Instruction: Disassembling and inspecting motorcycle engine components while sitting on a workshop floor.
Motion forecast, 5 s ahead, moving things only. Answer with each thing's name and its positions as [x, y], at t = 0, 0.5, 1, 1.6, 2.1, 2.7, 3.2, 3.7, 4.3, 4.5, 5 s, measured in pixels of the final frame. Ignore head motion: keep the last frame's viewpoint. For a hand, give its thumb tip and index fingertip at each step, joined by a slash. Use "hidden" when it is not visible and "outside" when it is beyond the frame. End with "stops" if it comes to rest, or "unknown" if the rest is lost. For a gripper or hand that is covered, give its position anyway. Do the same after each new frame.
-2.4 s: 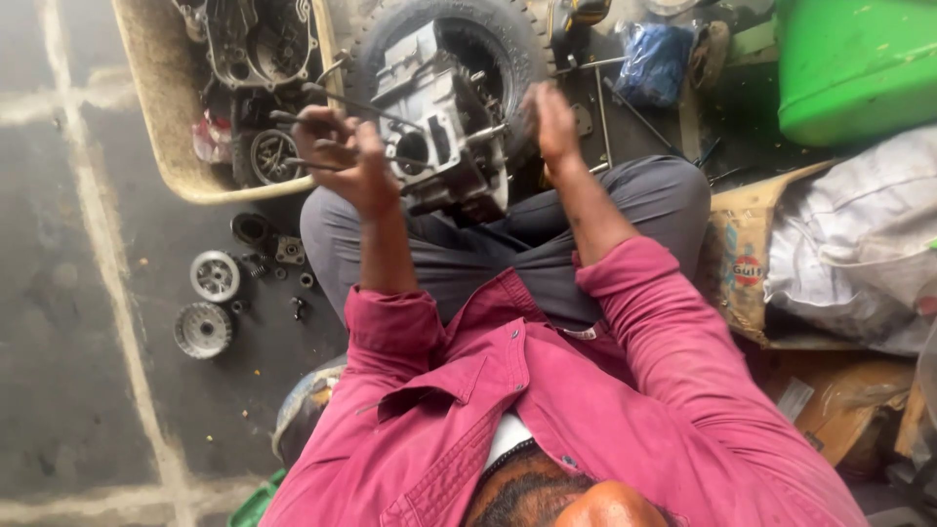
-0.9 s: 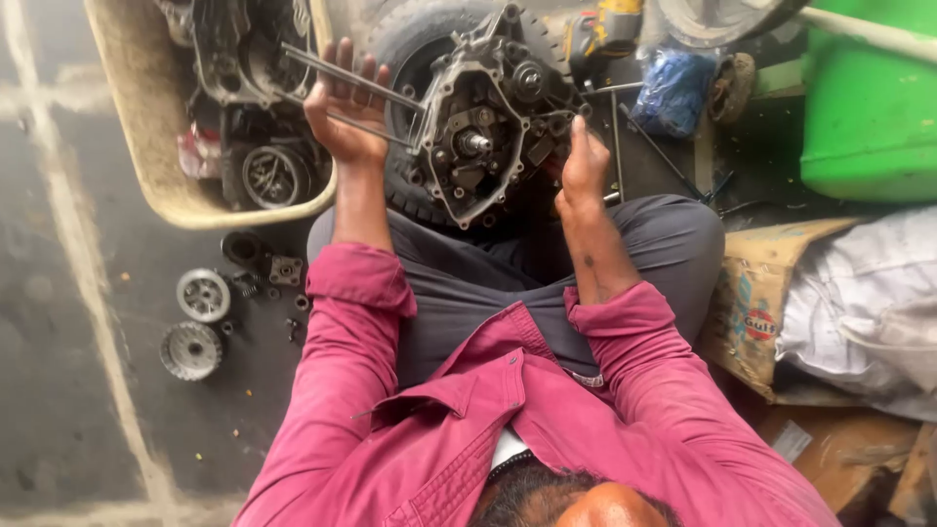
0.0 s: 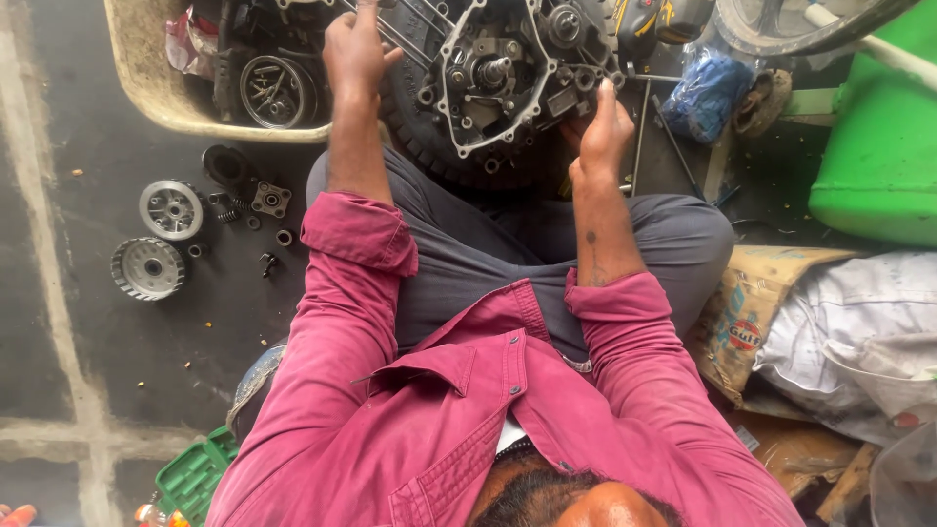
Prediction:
engine crankcase with long studs: [505, 70] [501, 60] [504, 48] [494, 59] [468, 28] stops
left hand: outside/[376, 19] outside/[370, 4] [448, 39]/[427, 16] [476, 38]/[465, 15] [461, 23]/[445, 14] [461, 20]/[445, 17] [458, 22]/[451, 11] [456, 19]/[443, 11] outside outside outside
right hand: [611, 82]/[588, 83] [607, 75]/[584, 87] [600, 64]/[583, 79] [568, 114]/[572, 107] [566, 109]/[565, 109] [557, 106]/[560, 105] [555, 106]/[560, 105] [551, 107]/[557, 104] [565, 100]/[566, 101] [563, 97]/[564, 99] [560, 90]/[562, 89]

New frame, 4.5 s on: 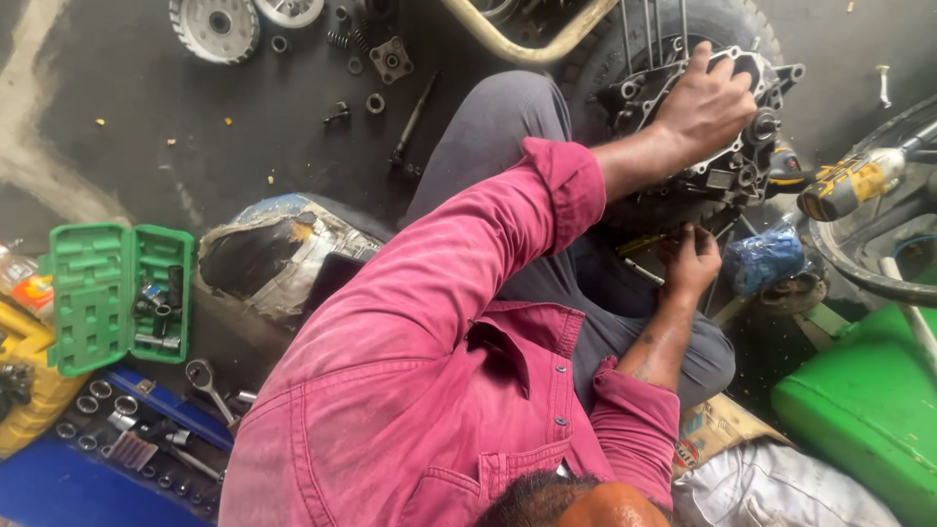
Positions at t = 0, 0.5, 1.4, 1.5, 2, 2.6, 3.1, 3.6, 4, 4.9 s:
left hand: [734, 97]/[724, 109] [725, 101]/[728, 106] [698, 93]/[707, 86] [697, 89]/[704, 85] [706, 85]/[698, 84] [717, 94]/[716, 66] [697, 91]/[707, 83] [682, 90]/[692, 82] [678, 97]/[690, 85] [769, 83]/[772, 64]
right hand: [691, 222]/[687, 223] [690, 216]/[687, 215] [672, 207]/[668, 208] [671, 206]/[667, 207] [675, 203]/[671, 204] [674, 204]/[672, 205] [674, 208]/[672, 210] [664, 208]/[664, 209] [666, 208]/[666, 209] [704, 197]/[703, 203]

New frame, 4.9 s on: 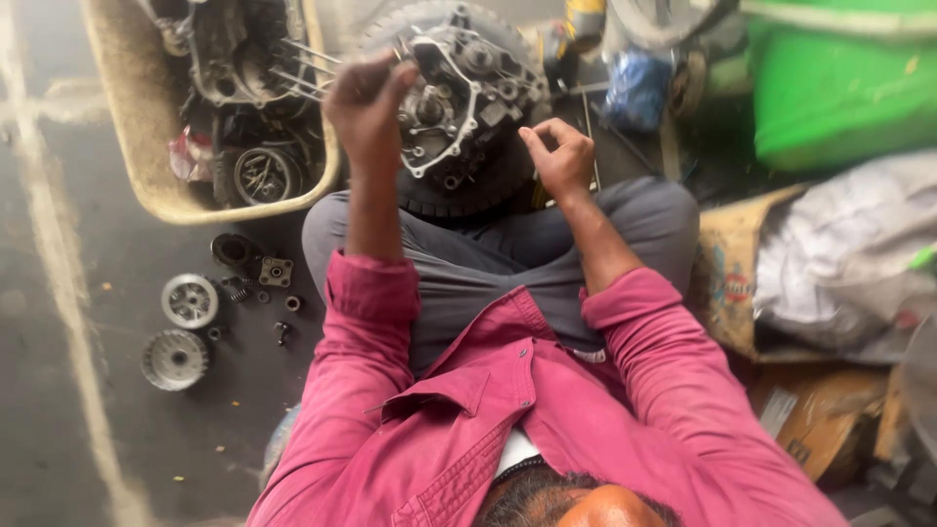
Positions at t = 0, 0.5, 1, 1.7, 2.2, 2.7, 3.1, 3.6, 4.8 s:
small metal rocker lever: [398, 53] [376, 109] [388, 112] [403, 112] [405, 116] [398, 145] [364, 149] [223, 299] hidden
left hand: [411, 70]/[397, 61] [385, 110]/[375, 97] [407, 107]/[400, 92] [428, 107]/[424, 86] [422, 109]/[426, 70] [424, 141]/[426, 105] [393, 146]/[398, 111] [243, 299]/[224, 291] [257, 258]/[245, 253]
right hand: [521, 126]/[530, 125] [464, 70]/[449, 68] [452, 87]/[457, 75] [436, 115]/[434, 89] [442, 114]/[441, 86] [441, 134]/[441, 122] [511, 152]/[509, 141] [505, 132]/[504, 115] [518, 148]/[517, 137]

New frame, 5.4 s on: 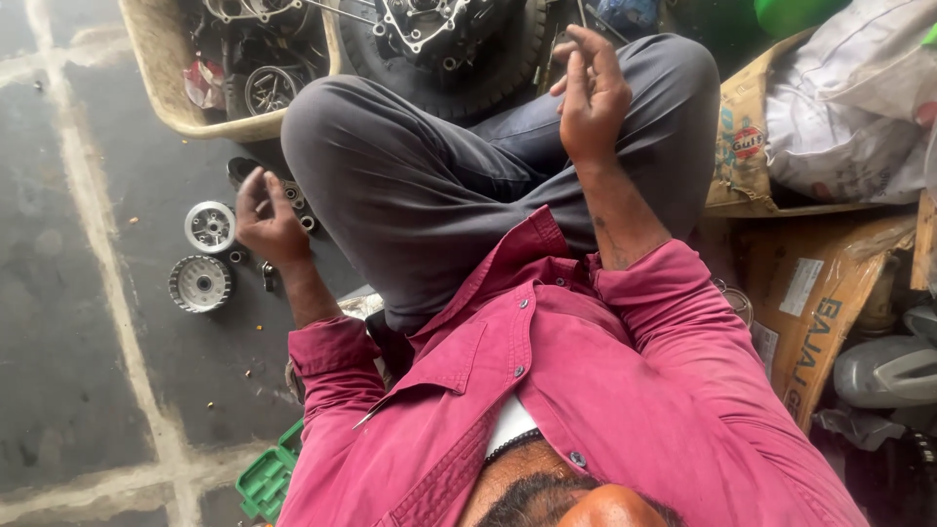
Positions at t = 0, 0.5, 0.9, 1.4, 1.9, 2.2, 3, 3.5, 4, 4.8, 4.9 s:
yellow cordless impact wrench: outside outside outside outside outside outside [496, 246] [417, 300] [399, 300] [357, 387] [378, 334]
dark short socket: hidden hidden hidden hidden hidden hidden [363, 259] [228, 259] [237, 306] [251, 386] [251, 386]
left hand: [269, 175]/[259, 166] [246, 89]/[233, 76] [267, 158]/[258, 142] [259, 204]/[252, 174] [494, 143]/[494, 126] [443, 56]/[427, 19] [385, 129]/[393, 97] [270, 222]/[253, 214] [336, 252]/[322, 245] unknown
right hand: [577, 53]/[571, 29] [590, 49]/[583, 26] outside outside outside outside [493, 211]/[481, 187] [497, 188]/[499, 162] [484, 179]/[485, 159] [456, 178]/[445, 152] [458, 150]/[449, 132]

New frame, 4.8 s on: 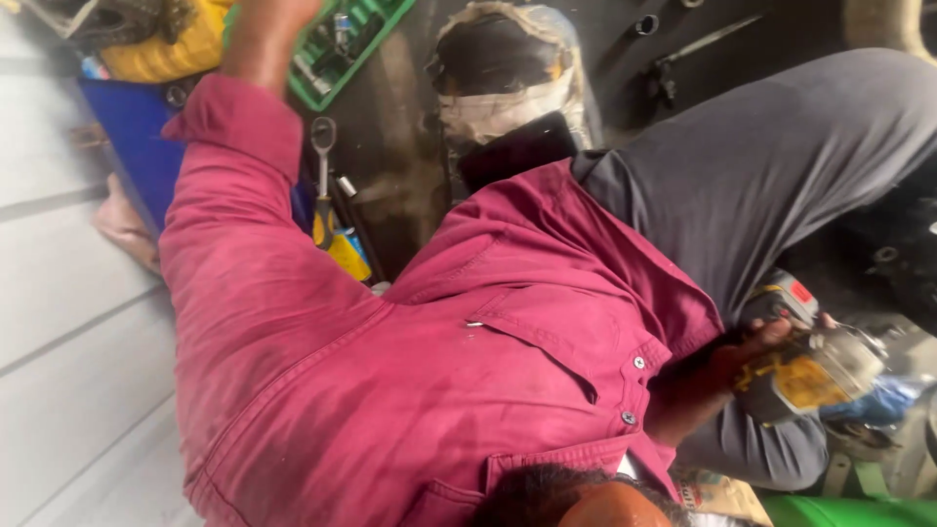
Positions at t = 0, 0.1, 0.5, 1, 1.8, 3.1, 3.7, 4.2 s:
yellow cordless impact wrench: [805, 369] [813, 367] [791, 367] [795, 400] [735, 371] [689, 353] [671, 330] [663, 309]
long chrome socket: hidden hidden hidden outside [657, 272] hidden hidden hidden
right hand: [766, 329]/[792, 321] [782, 327]/[793, 315] [771, 321]/[798, 313] [783, 353]/[816, 350] [732, 332]/[751, 348] [687, 321]/[715, 322] [673, 305]/[699, 303] [665, 299]/[688, 292]

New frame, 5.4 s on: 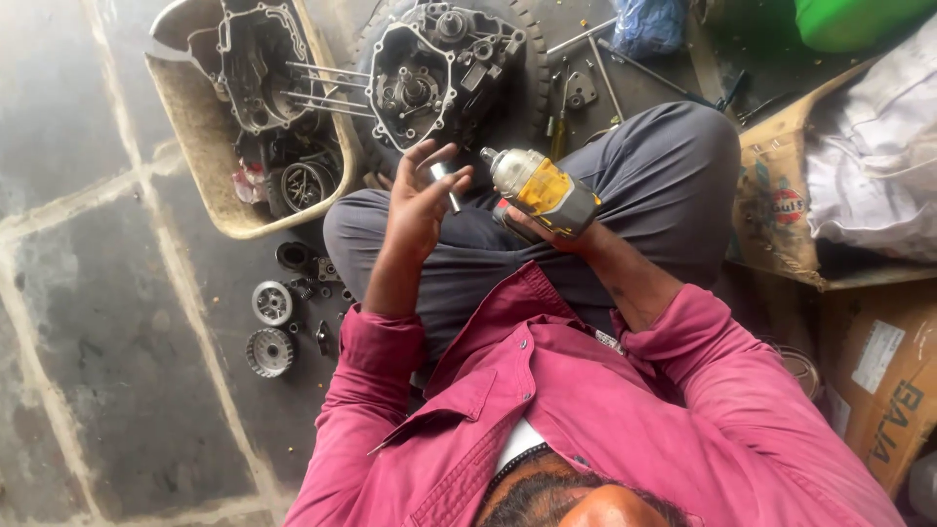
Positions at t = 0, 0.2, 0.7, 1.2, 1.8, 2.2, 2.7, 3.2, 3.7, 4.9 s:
yellow cordless impact wrench: [545, 193] [540, 200] [527, 221] [522, 225] [547, 228] [524, 218] [527, 213] [532, 208] [499, 197] [508, 210]
long chrome socket: [445, 184] [452, 179] [429, 193] [436, 183] [447, 174] [450, 169] [452, 165] [454, 159] [432, 150] [439, 154]
left hand: [449, 176]/[433, 140] [465, 190]/[446, 159] [427, 190]/[424, 167] [414, 158]/[421, 138] [440, 154]/[440, 131] [443, 153]/[444, 134] [448, 152]/[454, 127] [449, 146]/[456, 122] [438, 129]/[441, 107] [449, 128]/[455, 113]
right hand: [513, 210]/[506, 186] [513, 220]/[502, 203] [515, 242]/[502, 226] [511, 245]/[501, 230] [520, 237]/[506, 224] [509, 236]/[497, 218] [502, 230]/[494, 207] [502, 223]/[495, 200] [496, 219]/[490, 206] [503, 224]/[495, 213]

